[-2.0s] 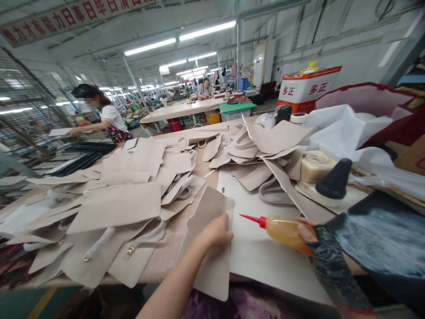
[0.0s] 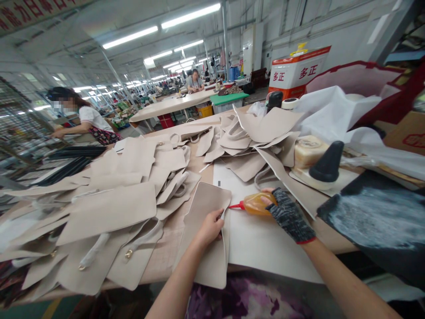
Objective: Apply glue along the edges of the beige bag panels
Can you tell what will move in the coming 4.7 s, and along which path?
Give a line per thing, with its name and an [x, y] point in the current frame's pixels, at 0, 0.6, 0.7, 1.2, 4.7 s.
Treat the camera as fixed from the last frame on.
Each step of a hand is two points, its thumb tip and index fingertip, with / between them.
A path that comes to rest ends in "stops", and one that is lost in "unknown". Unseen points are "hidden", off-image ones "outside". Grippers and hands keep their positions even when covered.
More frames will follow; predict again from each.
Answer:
amber glue bottle with red nozzle: [258, 204] [260, 221] [261, 227] [267, 249] [284, 222]
beige bag panel: [205, 233] [205, 233] [205, 232] [205, 232] [215, 245]
left hand: [223, 222]/[225, 209] [223, 223]/[225, 209] [224, 223]/[225, 209] [224, 223]/[225, 209] [206, 254]/[206, 235]
right hand: [264, 197]/[263, 191] [268, 212]/[266, 206] [268, 217]/[267, 210] [275, 236]/[271, 228] unknown

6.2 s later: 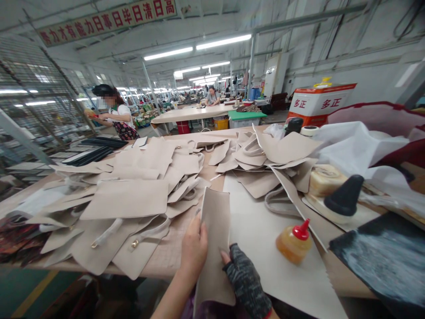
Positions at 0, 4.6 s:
amber glue bottle with red nozzle: [294, 244] [305, 257]
beige bag panel: [214, 244] [130, 181]
beige bag panel: [284, 148] [209, 230]
left hand: [204, 225]/[205, 213] [232, 253]/[227, 239]
right hand: [226, 249]/[226, 244] [312, 254]/[301, 236]

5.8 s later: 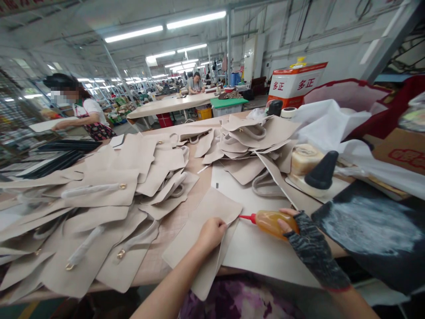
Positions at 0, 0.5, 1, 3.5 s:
amber glue bottle with red nozzle: [274, 223] [273, 225] [272, 234] [273, 217]
left hand: [225, 226]/[228, 231] [226, 226]/[227, 231] [226, 226]/[227, 230] [208, 235]/[215, 216]
right hand: [282, 221]/[282, 212] [282, 220]/[281, 212] [281, 229]/[279, 220] [277, 228]/[287, 212]

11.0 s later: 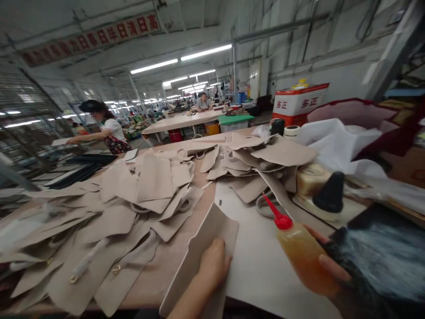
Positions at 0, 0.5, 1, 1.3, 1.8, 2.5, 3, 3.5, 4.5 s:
amber glue bottle with red nozzle: hidden [294, 261] [274, 250] [266, 240] [266, 236] [266, 238] [268, 260] [269, 289] [306, 261]
left hand: [229, 260]/[227, 251] [225, 261]/[226, 255] [221, 249]/[230, 252] [221, 249]/[230, 250] [222, 250]/[229, 251] [222, 250]/[229, 250] [223, 250]/[229, 248] [224, 250]/[229, 247] [225, 253]/[230, 254]

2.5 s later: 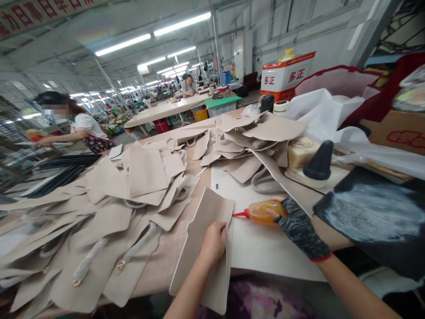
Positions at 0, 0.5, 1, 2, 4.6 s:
amber glue bottle with red nozzle: [264, 213] [267, 232] [270, 256] [301, 227] [274, 217]
beige bag panel: [204, 245] [205, 245] [206, 243] [206, 242] [204, 235]
left hand: [223, 230]/[230, 229] [224, 229]/[229, 227] [225, 230]/[230, 226] [226, 232]/[231, 232] [191, 252]/[188, 236]
right hand: [271, 209]/[270, 200] [274, 227]/[273, 217] [279, 248]/[277, 237] [311, 232]/[292, 223] unknown

